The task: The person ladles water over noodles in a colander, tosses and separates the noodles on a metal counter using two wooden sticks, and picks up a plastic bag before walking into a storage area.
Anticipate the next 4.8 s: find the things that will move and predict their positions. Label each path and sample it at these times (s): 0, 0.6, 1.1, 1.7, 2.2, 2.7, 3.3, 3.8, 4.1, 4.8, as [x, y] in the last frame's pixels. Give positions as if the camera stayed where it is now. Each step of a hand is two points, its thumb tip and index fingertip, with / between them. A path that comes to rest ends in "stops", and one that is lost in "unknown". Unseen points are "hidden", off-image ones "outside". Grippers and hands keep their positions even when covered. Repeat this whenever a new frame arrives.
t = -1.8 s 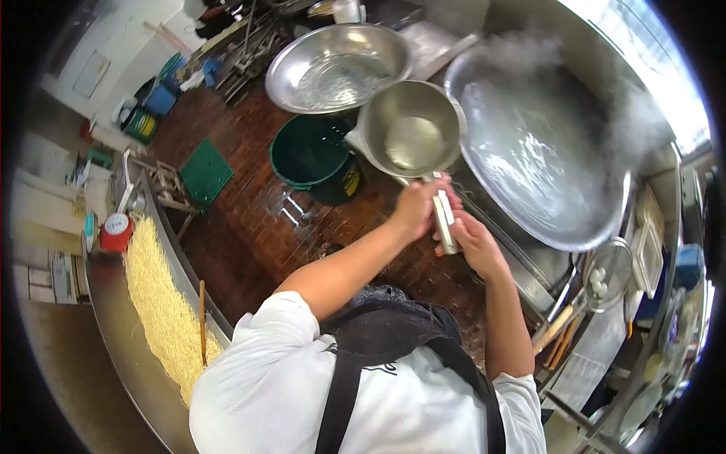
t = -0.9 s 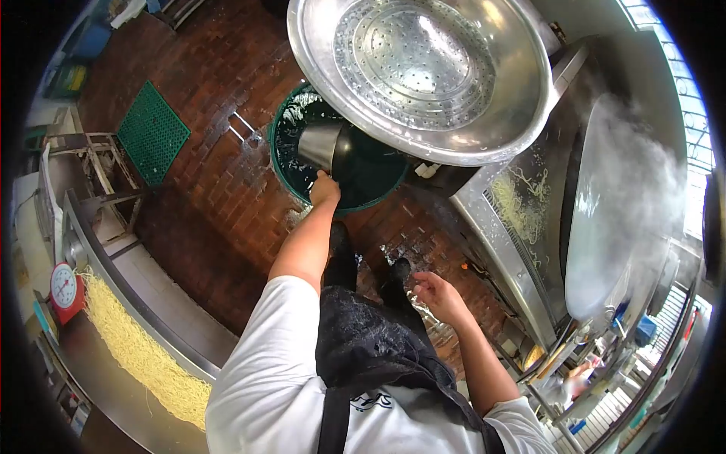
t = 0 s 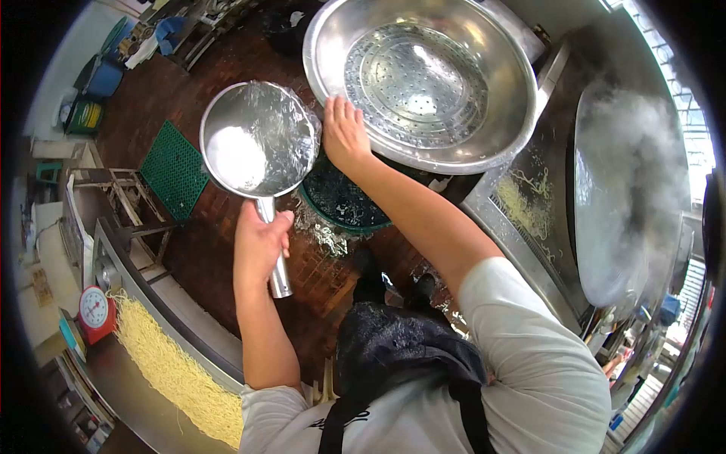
steel saucepan-style water ladle: [260, 143] [425, 89] [281, 106] [327, 176] [320, 175] [246, 110] [247, 115] [328, 175] [348, 173] [438, 66]
left hand: [288, 212]/[277, 205] [421, 160]/[414, 150] [320, 173]/[299, 156] [330, 209]/[326, 206] [332, 218]/[325, 215] [268, 189]/[253, 169] [282, 181]/[263, 164] [328, 206]/[323, 204] [350, 206]/[346, 205] [427, 135]/[413, 137]
right hand: [331, 131]/[334, 101] [453, 166]/[444, 163] [431, 169]/[426, 155] [514, 157]/[505, 137] [519, 147]/[517, 141] [315, 111]/[322, 83] [433, 164]/[431, 158] [486, 165]/[488, 150] [476, 173]/[477, 145] [569, 273]/[580, 251]

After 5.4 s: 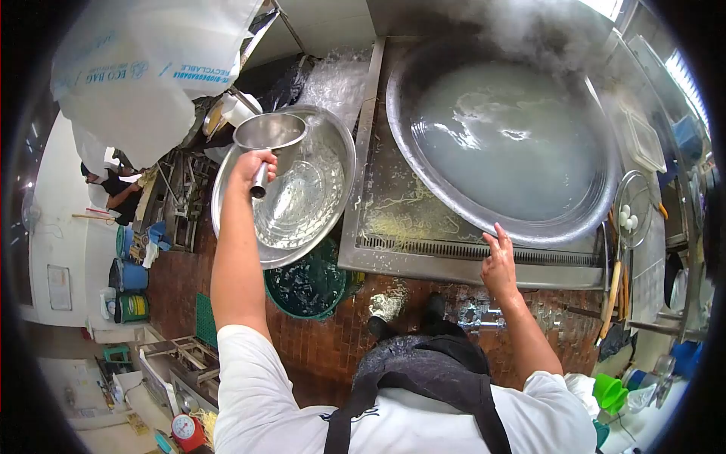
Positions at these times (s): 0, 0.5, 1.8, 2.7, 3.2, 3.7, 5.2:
steel saucepan-style water ladle: [270, 138] [292, 72] [281, 291] [256, 302] [287, 210] [300, 175] [292, 175]
left hand: [272, 157]/[271, 158] [321, 100]/[313, 97] [299, 312]/[291, 308] [275, 345]/[268, 341] [295, 260]/[290, 255] [307, 214]/[302, 210] [303, 227]/[294, 209]
right hand: [493, 259]/[487, 236] [503, 267]/[498, 241] [356, 223]/[362, 203] [349, 225]/[358, 204] [356, 177]/[361, 157] [350, 183]/[353, 158] [336, 250]/[340, 229]

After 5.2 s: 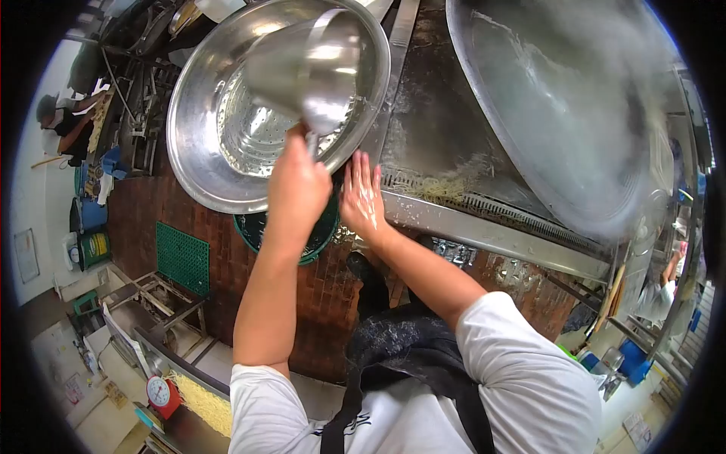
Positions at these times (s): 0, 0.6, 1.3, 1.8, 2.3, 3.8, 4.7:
steel saucepan-style water ladle: [306, 70] [200, 262] [283, 224] [267, 274] [325, 269] [360, 48] [134, 156]
left hand: [315, 162]/[301, 129] [235, 291]/[221, 286] [293, 253]/[289, 248] [291, 325]/[284, 322] [334, 341]/[326, 328] [363, 112]/[354, 98] [178, 212]/[158, 201]
right hand: [346, 190]/[355, 161] [463, 236]/[483, 213] [403, 159]/[420, 135] [401, 173]/[408, 142] [363, 218]/[356, 190] [439, 209]/[449, 187] [438, 210]/[446, 191]

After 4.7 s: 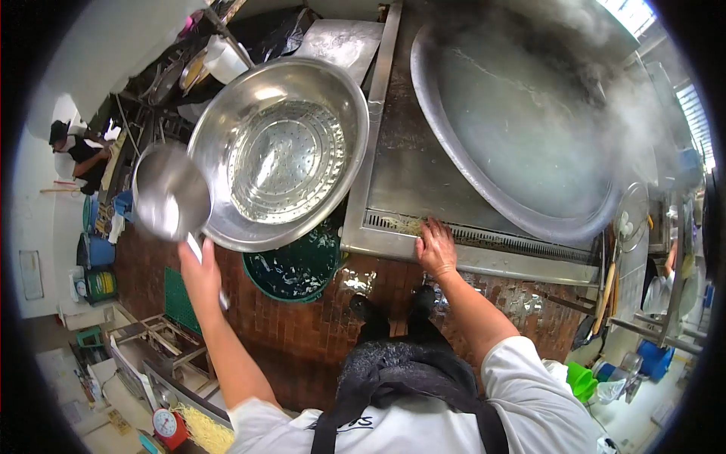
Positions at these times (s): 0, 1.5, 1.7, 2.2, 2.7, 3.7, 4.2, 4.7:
steel saucepan-style water ladle: [171, 194] [309, 291] [369, 291] [601, 251] [635, 234] [624, 223] [619, 218] [487, 189]
left hand: [206, 241]/[189, 232] [320, 343]/[312, 338] [372, 359]/[361, 346] [580, 302]/[577, 288] [620, 260]/[616, 243] [611, 246]/[608, 231] [605, 244]/[597, 237] [460, 263]/[447, 246]
right hand: [419, 240]/[424, 224] [420, 241]/[425, 231] [427, 248]/[426, 238] [582, 257]/[585, 249] [592, 251]/[591, 252] [578, 246]/[579, 245] [508, 237]/[505, 225] [473, 236]/[473, 234]

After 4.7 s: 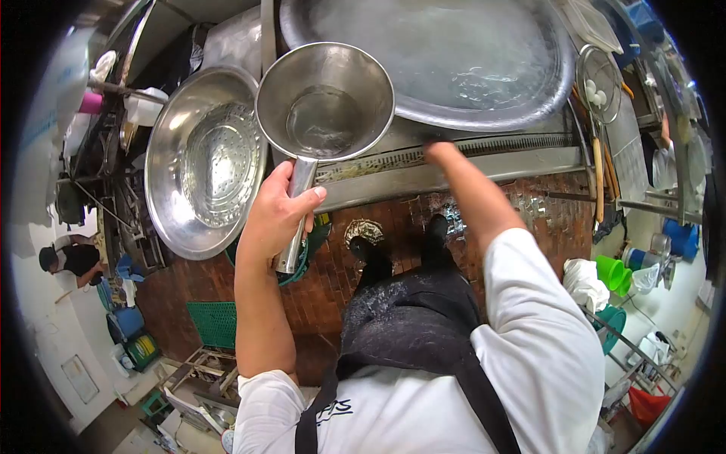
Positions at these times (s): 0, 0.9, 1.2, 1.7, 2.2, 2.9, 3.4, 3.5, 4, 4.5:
steel saucepan-style water ladle: [324, 104] [284, 141] [289, 137] [287, 130] [279, 121] [257, 125] [233, 161] [226, 170] [223, 184] [213, 210]
clump of yellow noodle scraps: [346, 170] [346, 170] [346, 170] [346, 170] [346, 170] [346, 170] [346, 170] [346, 170] [346, 170] [313, 175]
left hand: [323, 191]/[314, 179] [282, 203]/[278, 204] [287, 197]/[284, 200] [291, 187]/[285, 182] [293, 178]/[278, 161] [278, 187]/[261, 167] [263, 222]/[253, 212] [259, 226]/[247, 216] [260, 242]/[250, 233] [253, 258]/[243, 248]
right hand: [420, 156]/[421, 154] [336, 175]/[335, 174] [457, 142]/[458, 133] [398, 138]/[401, 139] [391, 136]/[394, 136] [404, 151]/[404, 148] [415, 147]/[417, 142] [415, 138]/[421, 133] [358, 158]/[363, 152] [291, 183]/[303, 178]

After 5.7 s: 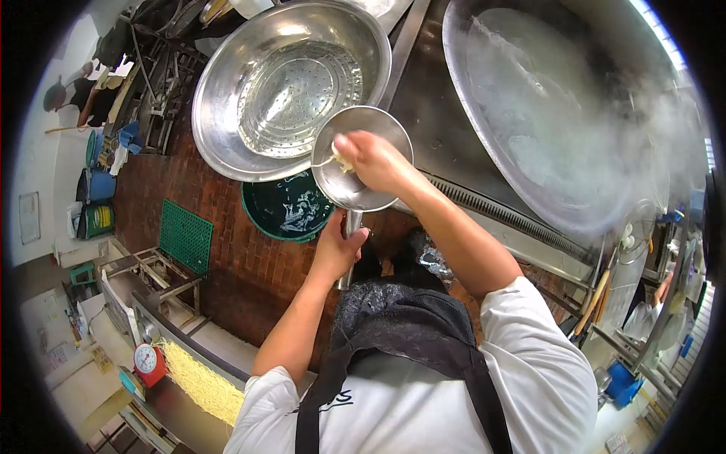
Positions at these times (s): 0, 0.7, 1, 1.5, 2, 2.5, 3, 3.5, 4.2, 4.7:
steel saucepan-style water ladle: [362, 160] [298, 169] [302, 172] [312, 168] [328, 168] [185, 190] [160, 223] [161, 119] [188, 151] [263, 192]
clump of yellow noodle scraps: [343, 158] [309, 173] [312, 177] [319, 173] [336, 179] [182, 189] [165, 225] hidden hidden hidden
left hand: [366, 229]/[357, 220] [319, 235]/[311, 228] [322, 240]/[314, 233] [329, 236]/[322, 224] [342, 232]/[334, 222] [219, 231]/[224, 227] [171, 230]/[177, 229] [177, 128]/[176, 129] [203, 169]/[204, 170] [273, 215]/[268, 212]
right hand: [343, 139]/[350, 142] [373, 165]/[379, 164] [369, 171]/[372, 172] [402, 172]/[403, 171] [337, 165]/[330, 153] [363, 152]/[379, 138] [362, 157]/[381, 143] [374, 168]/[387, 152] [362, 164]/[379, 151] [365, 166]/[383, 147]

